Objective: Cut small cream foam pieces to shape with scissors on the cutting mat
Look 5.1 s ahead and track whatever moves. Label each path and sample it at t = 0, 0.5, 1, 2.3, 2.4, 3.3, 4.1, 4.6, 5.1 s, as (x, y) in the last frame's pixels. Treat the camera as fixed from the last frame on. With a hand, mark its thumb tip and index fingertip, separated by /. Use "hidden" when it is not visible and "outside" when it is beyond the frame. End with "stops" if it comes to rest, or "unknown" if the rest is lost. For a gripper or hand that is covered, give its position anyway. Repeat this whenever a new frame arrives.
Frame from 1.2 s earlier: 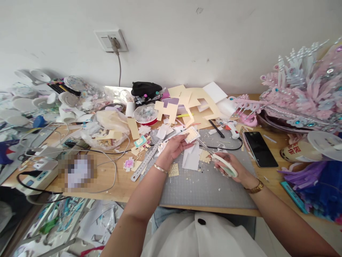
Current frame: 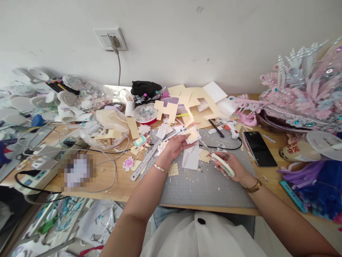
white-handled scissors: (214, 156) (215, 156) (217, 155) (212, 141) (212, 141) (216, 140) (215, 139) (203, 158) (201, 160)
small cream foam piece: (192, 135) (192, 136) (191, 135) (201, 142) (201, 141) (202, 139) (194, 135) (184, 131) (183, 130)
left hand: (189, 135)/(191, 135) (189, 135)/(191, 135) (188, 134)/(191, 133) (201, 145)/(193, 152) (202, 145)/(195, 151) (204, 143)/(201, 148) (196, 135)/(195, 140) (186, 132)/(185, 135) (184, 132)/(182, 135)
right hand: (212, 163)/(208, 158) (212, 162)/(209, 158) (216, 162)/(213, 157) (203, 146)/(207, 139) (204, 144)/(208, 138) (206, 139)/(210, 140) (208, 140)/(210, 138) (197, 161)/(199, 165) (194, 163)/(196, 163)

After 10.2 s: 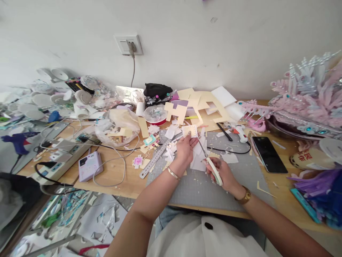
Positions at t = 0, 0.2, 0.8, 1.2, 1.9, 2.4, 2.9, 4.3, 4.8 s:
white-handled scissors: (209, 161) (211, 163) (210, 161) (211, 160) (211, 161) (211, 162) (225, 162) (223, 164) (226, 169)
small cream foam piece: (190, 131) (187, 129) (192, 131) (194, 132) (194, 132) (190, 131) (199, 136) (202, 138) (202, 138)
left hand: (191, 134)/(189, 136) (188, 131)/(187, 133) (193, 133)/(191, 136) (195, 134)/(194, 136) (195, 135)/(194, 137) (191, 133)/(189, 135) (199, 137)/(199, 139) (202, 140)/(201, 142) (202, 140)/(201, 142)
right hand: (203, 163)/(203, 163) (205, 167)/(204, 163) (205, 163)/(203, 162) (205, 163)/(204, 162) (204, 163)/(203, 162) (205, 165)/(204, 163) (221, 167)/(222, 169) (219, 168)/(218, 169) (224, 178)/(218, 171)

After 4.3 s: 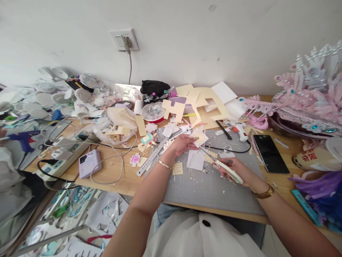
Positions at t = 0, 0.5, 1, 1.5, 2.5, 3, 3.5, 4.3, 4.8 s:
white-handled scissors: (220, 163) (223, 168) (233, 163) (220, 148) (225, 145) (225, 144) (225, 145) (225, 144) (231, 144)
small cream foam piece: (199, 137) (199, 137) (201, 139) (206, 147) (210, 146) (211, 146) (210, 146) (211, 147) (207, 144)
left hand: (199, 139)/(198, 141) (199, 138)/(198, 141) (202, 141)/(201, 144) (209, 154)/(207, 156) (213, 152)/(210, 153) (214, 151)/(209, 153) (214, 151)/(208, 154) (214, 153)/(210, 155) (209, 146)/(203, 149)
right hand: (215, 168)/(214, 169) (220, 178)/(215, 170) (229, 172)/(220, 156) (211, 152)/(217, 142) (212, 149)/(221, 142) (213, 148)/(222, 142) (212, 148)/(221, 142) (212, 148)/(221, 142) (221, 144)/(222, 144)

